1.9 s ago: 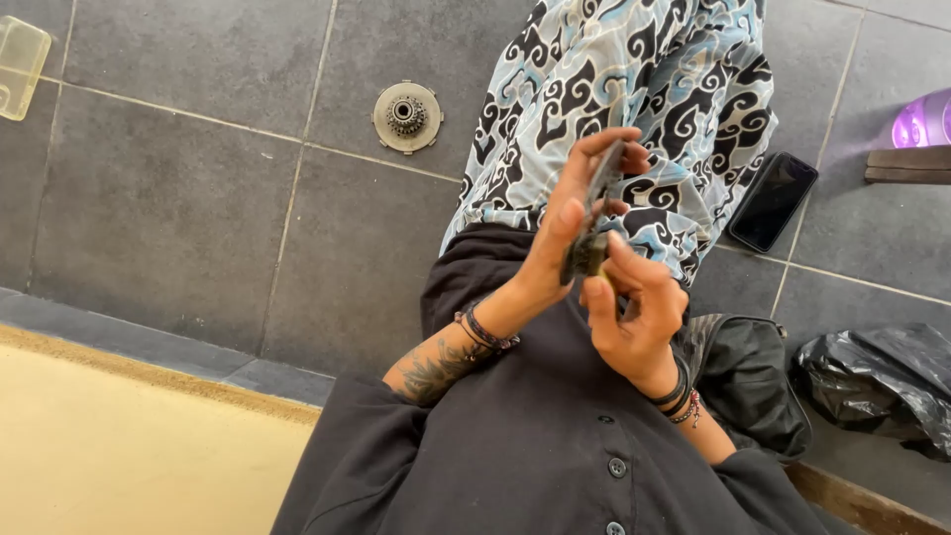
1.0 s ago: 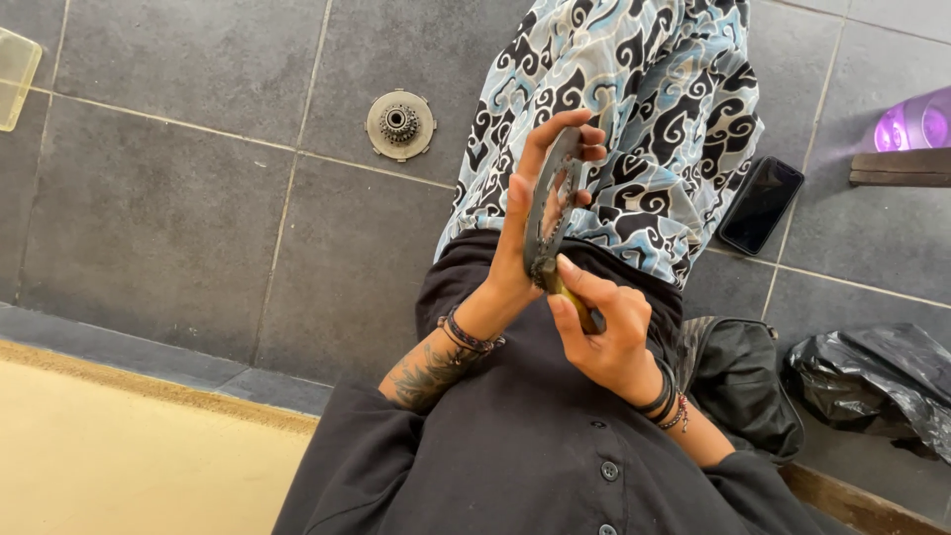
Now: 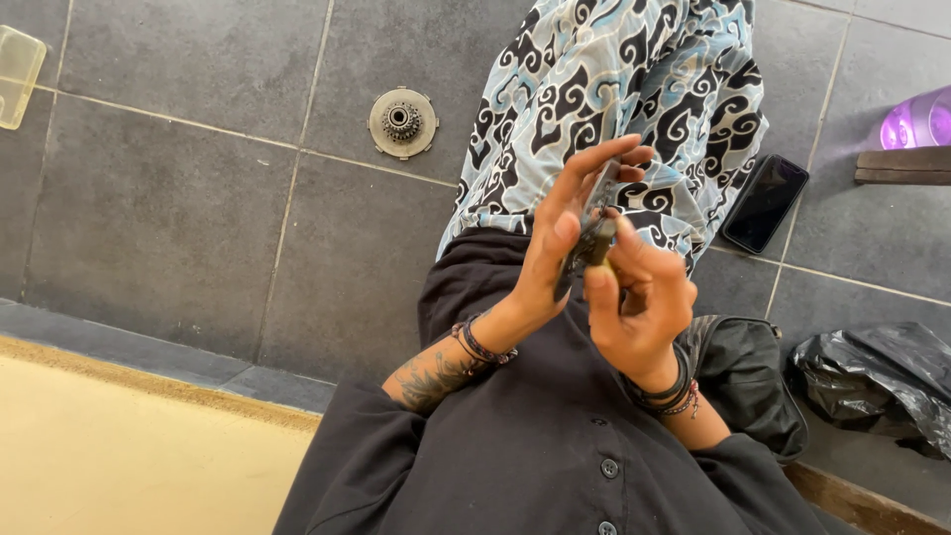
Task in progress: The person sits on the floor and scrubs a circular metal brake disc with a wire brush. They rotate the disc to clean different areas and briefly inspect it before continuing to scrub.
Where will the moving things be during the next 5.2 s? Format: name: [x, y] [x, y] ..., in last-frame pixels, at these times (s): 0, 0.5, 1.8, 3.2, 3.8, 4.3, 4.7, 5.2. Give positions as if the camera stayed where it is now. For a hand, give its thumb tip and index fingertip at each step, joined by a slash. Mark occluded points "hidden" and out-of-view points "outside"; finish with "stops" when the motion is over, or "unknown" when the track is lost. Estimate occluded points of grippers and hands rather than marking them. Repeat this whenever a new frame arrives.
round metal brake disc: [590, 220] [585, 223] [566, 214] [583, 222] [577, 215] [575, 215] [572, 212] [583, 216]
yellow-handled wire brush: [602, 267] [607, 280] [580, 295] [595, 281] [582, 295] [577, 296] [576, 296] [594, 277]
left hand: [570, 215]/[634, 128] [567, 217]/[623, 132] [542, 204]/[595, 122] [558, 211]/[620, 132] [547, 201]/[613, 127] [545, 190]/[610, 128] [542, 190]/[603, 123] [562, 197]/[618, 128]
right hand: [596, 263]/[615, 215] [611, 258]/[625, 208] [576, 285]/[581, 247] [594, 270]/[608, 224] [580, 280]/[586, 239] [573, 290]/[580, 251] [575, 287]/[577, 249] [592, 264]/[600, 221]

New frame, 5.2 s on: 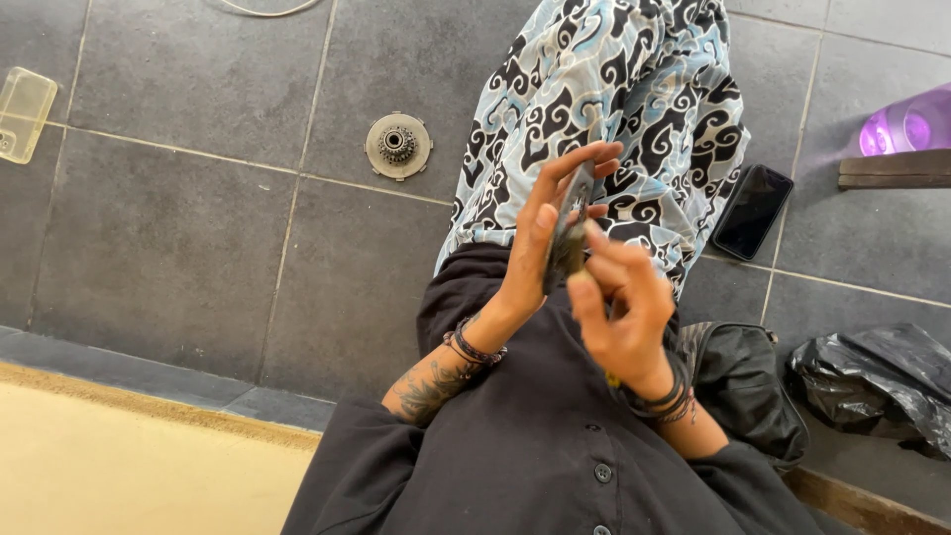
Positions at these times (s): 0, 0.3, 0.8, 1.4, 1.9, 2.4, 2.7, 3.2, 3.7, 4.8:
round metal brake disc: [569, 224] [560, 219] [565, 239] [564, 250] [561, 240] [588, 243] [612, 238] [600, 252] [617, 288] [586, 250]
yellow-handled wire brush: [584, 282] [562, 302] [666, 264] [661, 290] [645, 276] [666, 287] [687, 291] [678, 292] [704, 277] [730, 256]
left hand: [548, 207]/[600, 141] [525, 189]/[589, 134] [528, 177]/[606, 167] [517, 186]/[622, 165] [523, 190]/[611, 152] [525, 190]/[595, 148] [581, 222]/[586, 204] [547, 205]/[550, 250] [607, 247]/[618, 276] [521, 243]/[627, 189]
right hand: [582, 270]/[588, 229] [557, 295]/[553, 259] [676, 242]/[694, 191] [698, 298]/[634, 234] [661, 286]/[631, 217] [634, 261]/[632, 235] [663, 255]/[656, 240] [643, 270]/[634, 253] [679, 241]/[665, 249] [757, 264]/[746, 249]

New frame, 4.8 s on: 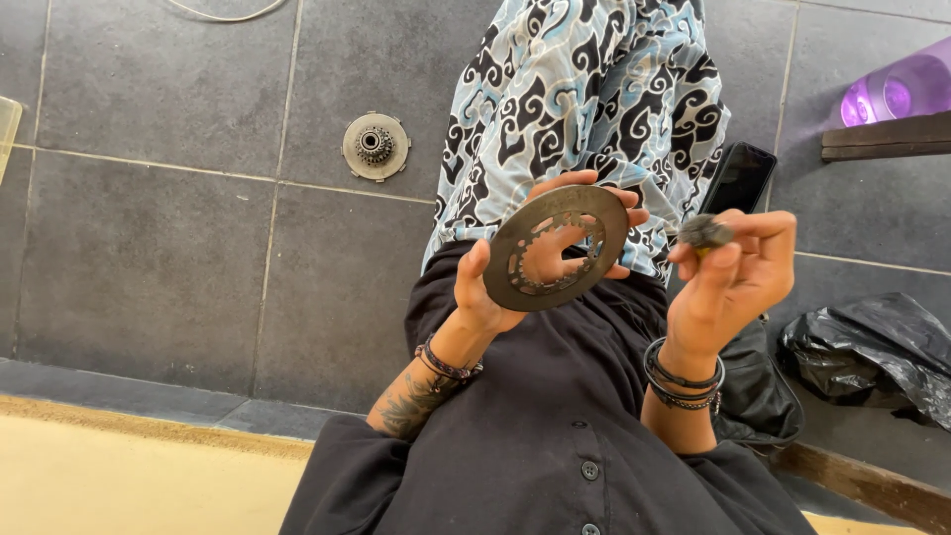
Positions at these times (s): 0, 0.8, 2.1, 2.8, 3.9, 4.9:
round metal brake disc: [556, 248] [590, 258] [585, 255] [592, 261] [592, 261] [568, 265]
yellow-handled wire brush: [704, 244] [671, 236] [697, 220] [706, 225] [710, 224] [740, 174]
left hand: [486, 245]/[595, 182] [557, 303]/[628, 224] [548, 296]/[626, 221] [556, 303]/[633, 228] [550, 301]/[629, 228] [516, 274]/[618, 216]
right hand: [730, 251]/[722, 235] [636, 264]/[666, 223] [630, 257]/[670, 232] [602, 291]/[651, 261] [598, 292]/[646, 261] [658, 206]/[704, 174]

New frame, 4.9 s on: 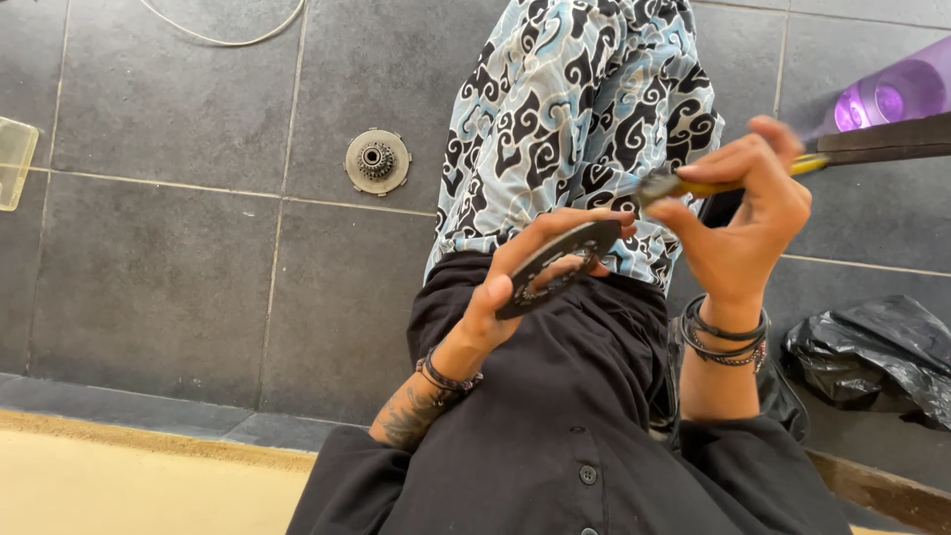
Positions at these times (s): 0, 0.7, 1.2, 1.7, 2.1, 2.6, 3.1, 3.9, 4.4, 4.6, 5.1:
round metal brake disc: [559, 269] [553, 256] [547, 251] [561, 240] [566, 239] [544, 244] [549, 246] [543, 234] stops
yellow-handled wire brush: [725, 178] [590, 239] [579, 273] [595, 265] [601, 264] [560, 278] [580, 267] [559, 275] [570, 270] [561, 282] [563, 273]
left hand: [508, 278]/[607, 221] [509, 283]/[592, 194] [517, 276]/[586, 190] [535, 276]/[589, 183] [544, 284]/[593, 186] [511, 261]/[574, 176] [524, 264]/[581, 179] [518, 262]/[571, 172] [527, 263]/[578, 177] [520, 267]/[572, 173] [525, 263]/[565, 172]
right hand: [647, 211]/[691, 179] [604, 235]/[603, 229] [581, 248]/[583, 256] [603, 235]/[604, 237] [609, 230]/[609, 234] [555, 282]/[558, 288] [580, 246]/[579, 253] [558, 279]/[561, 280] [573, 266]/[575, 266] [560, 286]/[563, 287] [564, 269]/[566, 271]

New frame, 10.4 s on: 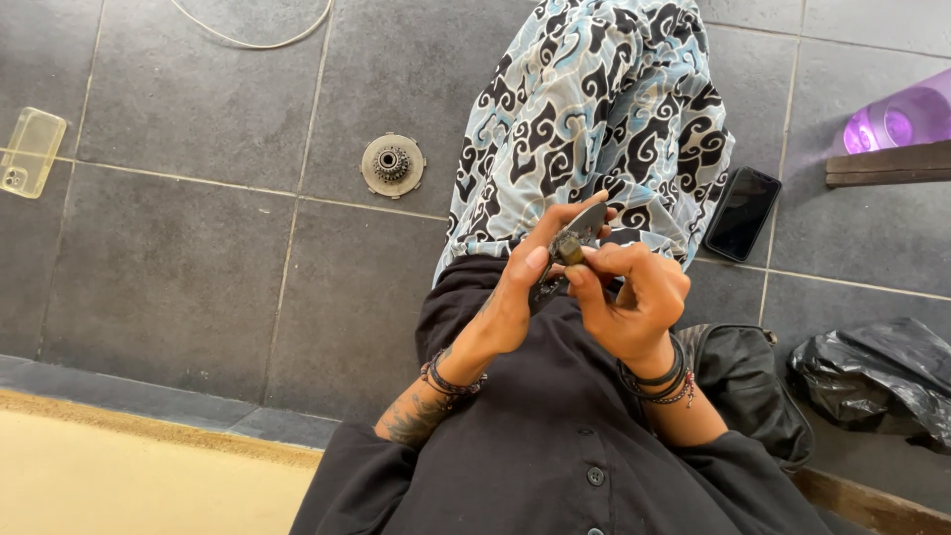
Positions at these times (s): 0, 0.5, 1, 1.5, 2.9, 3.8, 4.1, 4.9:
round metal brake disc: [569, 253] [566, 251] [568, 252] [569, 250] [584, 247] [588, 248] [587, 249] [594, 256]
yellow-handled wire brush: [578, 257] [576, 267] [579, 270] [579, 270] [686, 219] [708, 201] [710, 200] [708, 215]
left hand: [541, 246]/[603, 199] [539, 245]/[602, 197] [515, 244]/[606, 195] [513, 240]/[606, 193] [536, 259]/[613, 204] [542, 260]/[622, 205] [542, 260]/[622, 204] [548, 264]/[630, 213]
right hand: [576, 265]/[594, 257] [569, 271]/[586, 262] [573, 275]/[588, 267] [570, 274]/[587, 270] [597, 262]/[609, 258] [614, 252]/[630, 243] [617, 250]/[633, 238] [616, 263]/[628, 254]

